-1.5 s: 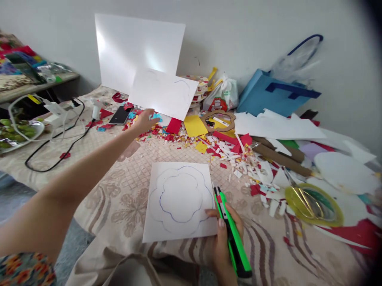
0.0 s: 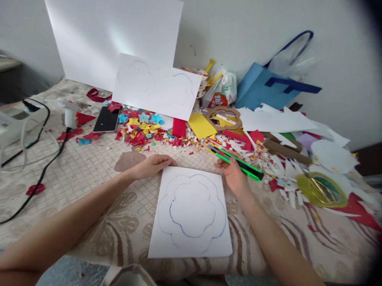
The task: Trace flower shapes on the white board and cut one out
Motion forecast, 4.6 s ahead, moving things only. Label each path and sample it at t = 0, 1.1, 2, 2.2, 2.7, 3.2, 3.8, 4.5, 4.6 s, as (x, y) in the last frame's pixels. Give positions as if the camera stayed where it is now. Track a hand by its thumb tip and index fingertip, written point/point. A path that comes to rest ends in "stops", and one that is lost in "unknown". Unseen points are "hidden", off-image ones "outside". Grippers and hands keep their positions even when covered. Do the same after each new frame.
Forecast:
green utility knife: (238, 163) (243, 171) stops
left hand: (173, 163)/(176, 168) (153, 175)/(150, 172) (156, 152)/(157, 147) (154, 153)/(153, 154) (133, 169)/(129, 168) (131, 169)/(139, 172) (130, 167)/(130, 173) (127, 173)/(133, 177) (127, 173)/(135, 176)
right hand: (231, 157)/(226, 153) (234, 165)/(229, 161) stops

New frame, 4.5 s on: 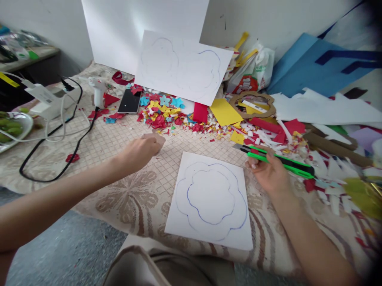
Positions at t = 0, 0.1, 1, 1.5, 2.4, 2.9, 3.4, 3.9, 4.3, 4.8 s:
left hand: (148, 152)/(153, 157) (148, 152)/(155, 156) (148, 143)/(147, 146) (150, 148)/(146, 149) (147, 152)/(148, 157) (150, 150)/(154, 154) (156, 145)/(158, 147) (187, 123)/(188, 125) (189, 127)/(189, 127) (190, 136)/(192, 142)

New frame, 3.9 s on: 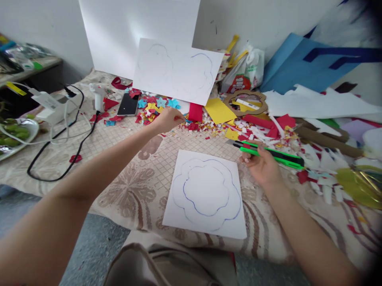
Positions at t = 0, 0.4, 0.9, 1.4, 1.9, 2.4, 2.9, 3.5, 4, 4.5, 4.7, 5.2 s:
green utility knife: (267, 155) (265, 154) (263, 154) (257, 157) (257, 156) (258, 156) (257, 157) (237, 154) stops
small white board with one flower outline: (206, 191) (206, 191) (206, 191) (205, 190) (204, 192) (202, 193) (199, 194) (197, 207) stops
left hand: (182, 122)/(184, 124) (184, 125)/(184, 126) (185, 133)/(187, 139) (202, 161)/(200, 157) (198, 154)/(200, 151) (205, 168)/(202, 167) (209, 235)/(229, 207) (215, 249)/(231, 220) (211, 249)/(227, 222) (212, 246)/(226, 221) stops
right hand: (257, 146)/(250, 144) (255, 146)/(248, 144) (250, 148)/(245, 145) (243, 150)/(237, 145) (244, 150)/(238, 145) (241, 153)/(238, 145) (237, 154)/(235, 150) (222, 158)/(215, 154) (224, 154)/(219, 150) (239, 149)/(218, 148) (239, 144)/(218, 148) (231, 150)/(220, 150)

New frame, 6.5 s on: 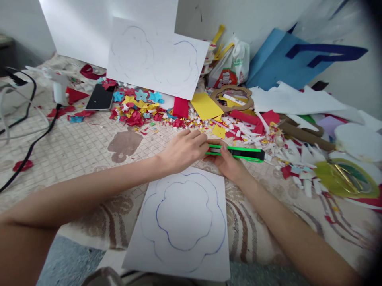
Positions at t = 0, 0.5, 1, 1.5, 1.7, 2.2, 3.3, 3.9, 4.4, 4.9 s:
green utility knife: (232, 152) (230, 159) (227, 162) (225, 161) (224, 159) (223, 159) (226, 151) (227, 151) (229, 151) (229, 148)
left hand: (204, 148)/(199, 150) (207, 249)/(218, 225) (200, 260)/(215, 231) (199, 255)/(214, 232) (199, 255)/(214, 232) (199, 257)/(214, 233) stops
right hand: (220, 144)/(207, 143) (205, 166)/(201, 158) (206, 174)/(199, 167) (204, 174)/(196, 168) (202, 175)/(196, 169) (202, 175)/(194, 169) (227, 141)/(205, 141) (219, 147)/(211, 149) (213, 149)/(211, 147) (227, 138)/(209, 144)

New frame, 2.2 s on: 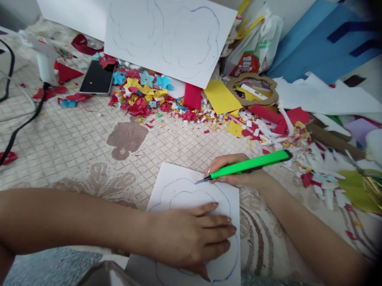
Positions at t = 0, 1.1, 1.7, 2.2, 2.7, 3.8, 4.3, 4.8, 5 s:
green utility knife: (247, 165) (256, 158) (257, 158) (258, 158) (256, 153) (254, 154) (254, 165) (249, 166) (248, 167)
right hand: (219, 182)/(209, 174) (261, 147)/(227, 141) (248, 152)/(234, 153) (237, 153)/(232, 150) (256, 141)/(229, 145) (270, 140)/(228, 149) (229, 169)/(219, 156) (218, 173)/(212, 164) (219, 177)/(212, 166)

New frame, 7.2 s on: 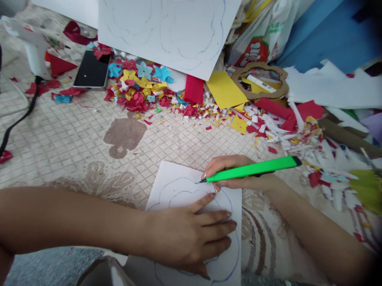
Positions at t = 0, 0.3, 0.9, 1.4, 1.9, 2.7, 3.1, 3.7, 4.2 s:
green utility knife: (251, 169) (250, 169) (251, 169) (250, 166) (251, 166) (259, 169) (266, 174) (278, 193) (284, 210)
right hand: (220, 186)/(206, 179) (220, 186)/(206, 179) (219, 189)/(204, 182) (220, 188)/(205, 182) (222, 187)/(207, 179) (227, 185)/(213, 177) (231, 186)/(218, 178) (235, 190)/(225, 179) (237, 198)/(230, 184)

